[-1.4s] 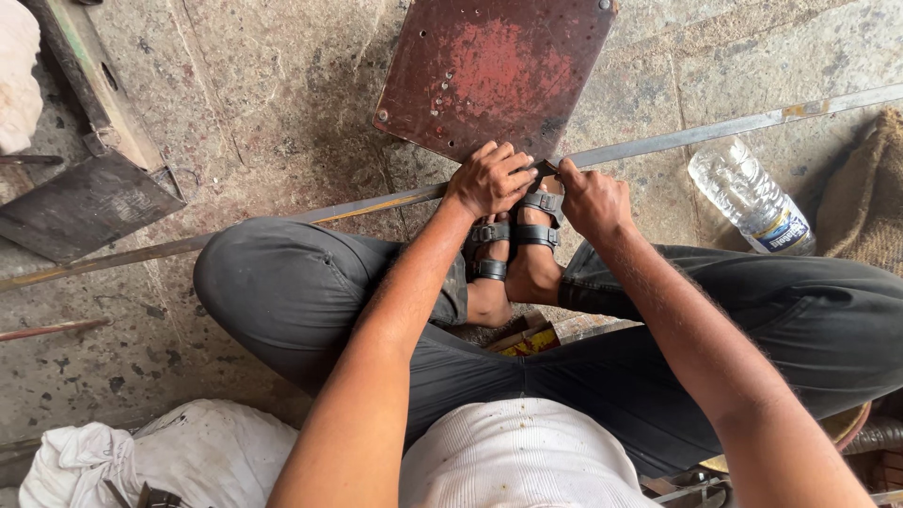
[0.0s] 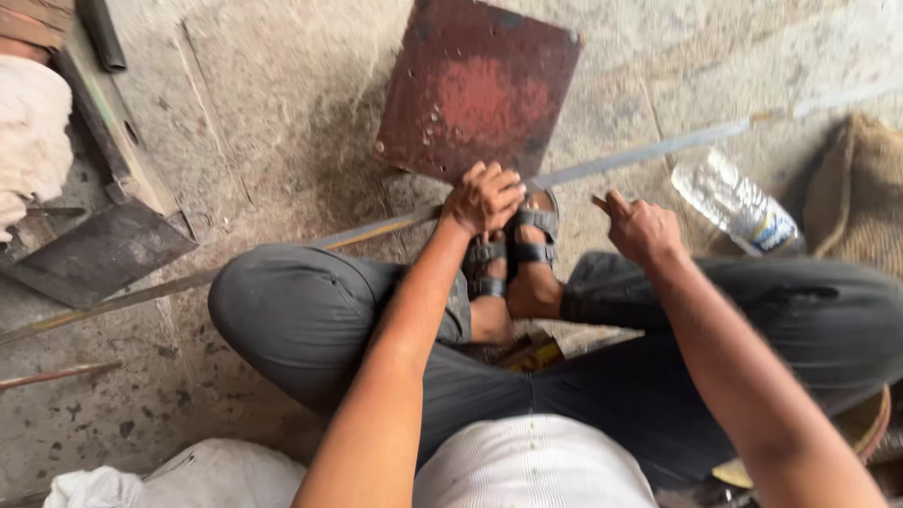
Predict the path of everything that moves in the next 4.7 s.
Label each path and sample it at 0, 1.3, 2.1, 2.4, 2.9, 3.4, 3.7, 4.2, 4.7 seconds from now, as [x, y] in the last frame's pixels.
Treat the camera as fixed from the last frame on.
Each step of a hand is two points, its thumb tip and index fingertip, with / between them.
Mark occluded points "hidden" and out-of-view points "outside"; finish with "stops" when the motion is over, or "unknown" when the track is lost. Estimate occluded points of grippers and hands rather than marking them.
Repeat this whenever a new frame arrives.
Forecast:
long flat metal strip: [423, 214] [459, 202] [471, 200] [463, 201] [460, 202] [446, 198] [442, 202] [447, 208] [436, 209]
short orange hacksaw blade: [601, 205] [608, 155] [583, 166] [581, 165] [584, 161] [588, 163] [585, 158] [593, 167] [594, 163]
small grey metal piece: hidden [504, 140] [539, 155] hidden hidden hidden hidden hidden hidden
left hand: [522, 196]/[522, 188] [506, 150]/[501, 117] [546, 162]/[545, 147] [552, 164]/[560, 150] [553, 166]/[561, 155] [555, 172]/[563, 162] [554, 169]/[559, 155] [559, 174]/[565, 164] [559, 172]/[565, 163]
right hand: [615, 206]/[613, 192] [594, 177]/[606, 170] [591, 181]/[579, 159] [587, 182]/[579, 157] [587, 174]/[580, 153] [580, 183]/[583, 158] stops

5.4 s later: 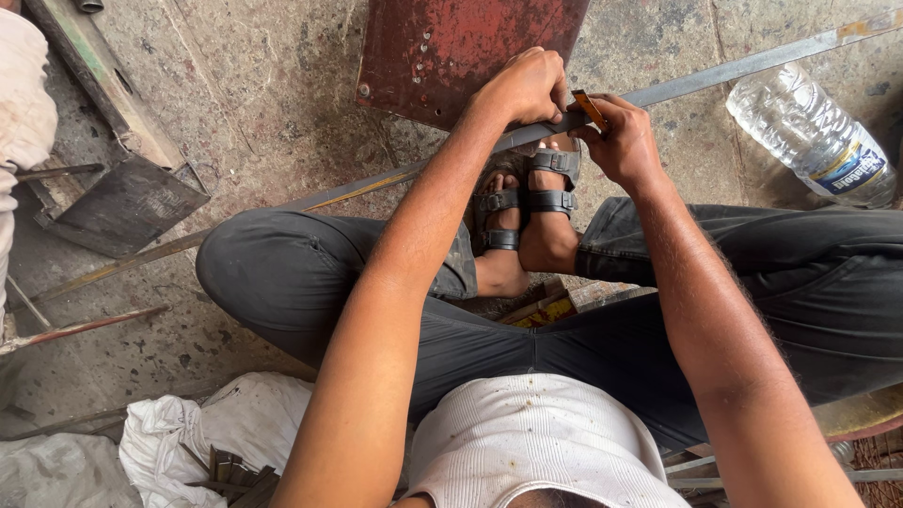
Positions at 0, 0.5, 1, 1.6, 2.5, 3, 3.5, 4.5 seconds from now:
long flat metal strip: [412, 171] [419, 172] [438, 163] [445, 157] [439, 161] [438, 159] [436, 165] [446, 156]
short orange hacksaw blade: [590, 110] [591, 113] [659, 70] [590, 109] [594, 104] [592, 105] [642, 84] [590, 119]
left hand: [554, 120]/[559, 108] [560, 130]/[558, 110] [562, 89]/[558, 94] [562, 80]/[560, 85] [557, 97]/[553, 86] [557, 96]/[553, 89] [558, 90]/[563, 87] [569, 82]/[570, 77]
right hand: [572, 132]/[573, 107] [573, 132]/[573, 105] [627, 79]/[641, 67] [591, 116]/[597, 134] [585, 124]/[585, 109] [581, 126]/[587, 105] [649, 83]/[629, 106] [590, 142]/[599, 144]

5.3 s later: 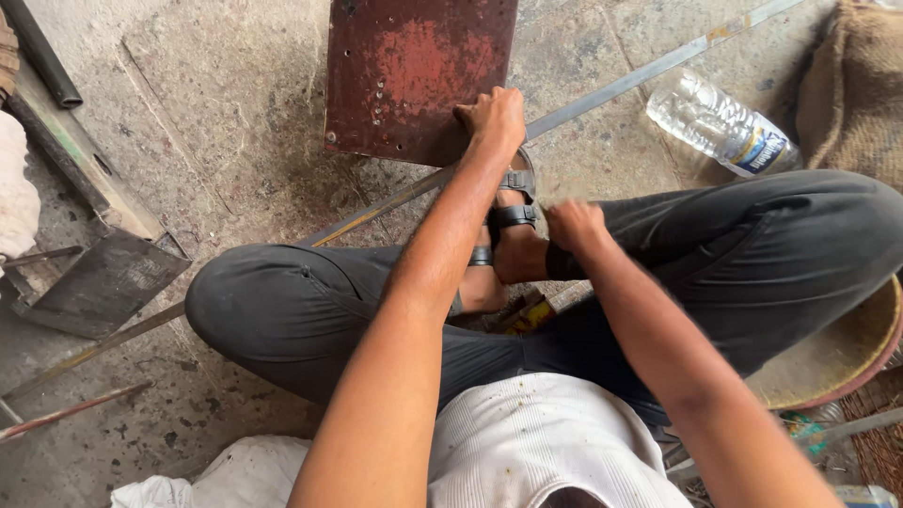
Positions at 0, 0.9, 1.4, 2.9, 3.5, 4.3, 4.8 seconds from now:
long flat metal strip: [416, 189] [415, 194] [438, 190] [377, 205] [390, 205] stops
short orange hacksaw blade: hidden [566, 153] [728, 96] [491, 147] [497, 151] stops
small grey metal piece: hidden hidden [379, 161] [479, 158] [477, 160] [483, 163] [485, 162]
left hand: [509, 123]/[511, 117] [505, 120]/[509, 116] [387, 160]/[375, 161] [493, 153]/[481, 154] [492, 167]/[468, 142] [494, 171]/[477, 146] [493, 170]/[478, 145]
right hand: [545, 198]/[552, 198] [568, 160]/[567, 159] [695, 76]/[695, 90] [492, 167]/[488, 136] [499, 168]/[493, 142] stops

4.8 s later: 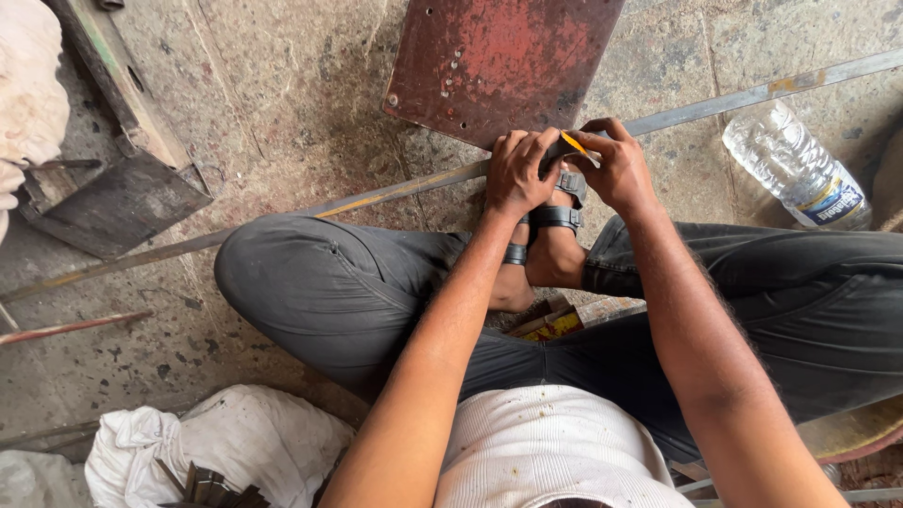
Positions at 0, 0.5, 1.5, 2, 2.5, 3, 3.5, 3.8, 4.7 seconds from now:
short orange hacksaw blade: [576, 145] [601, 139] [630, 105] [580, 142] [640, 177] [578, 144] [653, 137] [630, 118] [618, 124]
small grey metal piece: [556, 148] [553, 151] hidden hidden hidden hidden hidden [560, 112] [589, 122]
left hand: [561, 158]/[555, 129] [561, 159]/[551, 134] [561, 162]/[563, 150] [557, 161]/[559, 149] [559, 158]/[558, 154] [555, 162]/[558, 150] [556, 152]/[553, 130] [564, 123]/[555, 120] [581, 128]/[593, 111]
right hand: [569, 159]/[568, 131] [587, 156]/[593, 136] [633, 118]/[633, 133] [596, 154]/[596, 150] [648, 182]/[647, 183] [594, 158]/[600, 156] [652, 153]/[662, 160] [600, 150]/[626, 128] [611, 148]/[613, 120]

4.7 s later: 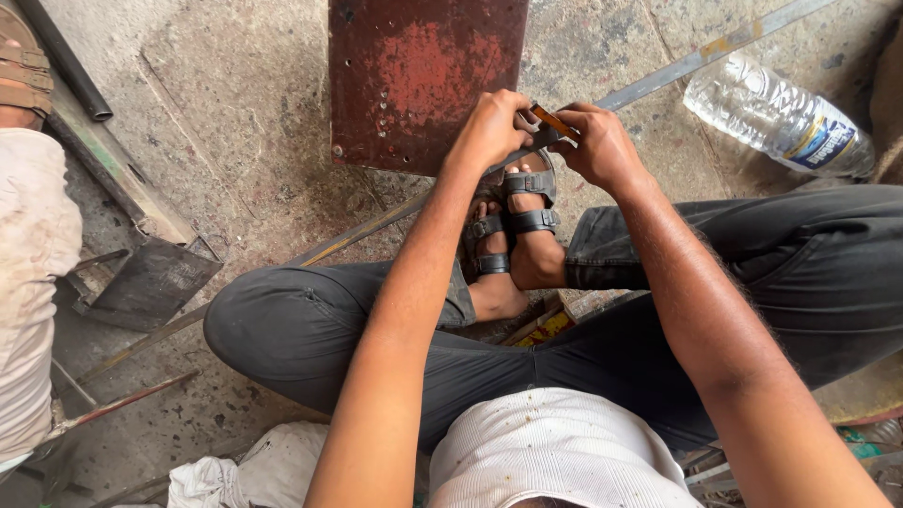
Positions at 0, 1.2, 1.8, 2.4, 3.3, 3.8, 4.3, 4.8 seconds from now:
long flat metal strip: [402, 210] [400, 209] [404, 210] [408, 210] [417, 214] [420, 199] [420, 211] [430, 198]
short orange hacksaw blade: [553, 123] [556, 117] [558, 120] [565, 128] [581, 161] [569, 140] [759, 66] [745, 53]
small grey metal piece: [532, 124] [540, 127] [543, 129] hidden hidden hidden hidden [359, 171]
left hand: [525, 132]/[533, 113] [529, 127]/[529, 124] [535, 136]/[530, 125] [528, 117]/[526, 118] [532, 121]/[536, 113] [539, 107]/[542, 106] [523, 149]/[530, 144] [363, 174]/[353, 175]
right hand: [553, 148]/[547, 120] [546, 150]/[549, 124] [547, 152]/[551, 127] [567, 131]/[571, 153] [580, 172]/[588, 182] [571, 161]/[575, 161] [713, 64]/[724, 73] [712, 44]/[711, 58]

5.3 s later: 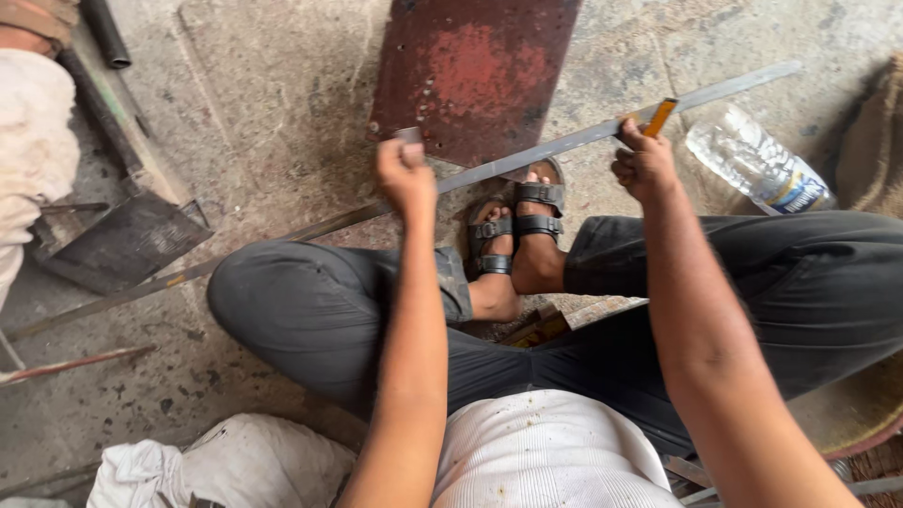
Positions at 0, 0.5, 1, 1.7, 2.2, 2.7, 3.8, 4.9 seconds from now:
short orange hacksaw blade: [657, 120] [605, 133] [524, 165] [535, 152] [542, 152] [549, 146] [563, 151] [532, 153]
small grey metal piece: [408, 137] [504, 162] [508, 168] [515, 167] [515, 162] [519, 159] [520, 160] hidden
left hand: [412, 148]/[403, 146] [517, 164]/[504, 161] [518, 178]/[509, 137] [514, 178]/[509, 145] [516, 172]/[501, 139] [516, 172]/[506, 140] [515, 175]/[516, 166] [516, 166]/[512, 163]
right hand: [629, 117]/[627, 129] [607, 109]/[595, 109] [526, 181]/[510, 159] [527, 177]/[520, 153] [528, 175]/[517, 150] [529, 173]/[529, 145] [540, 165]/[542, 154] [545, 160]/[552, 154]

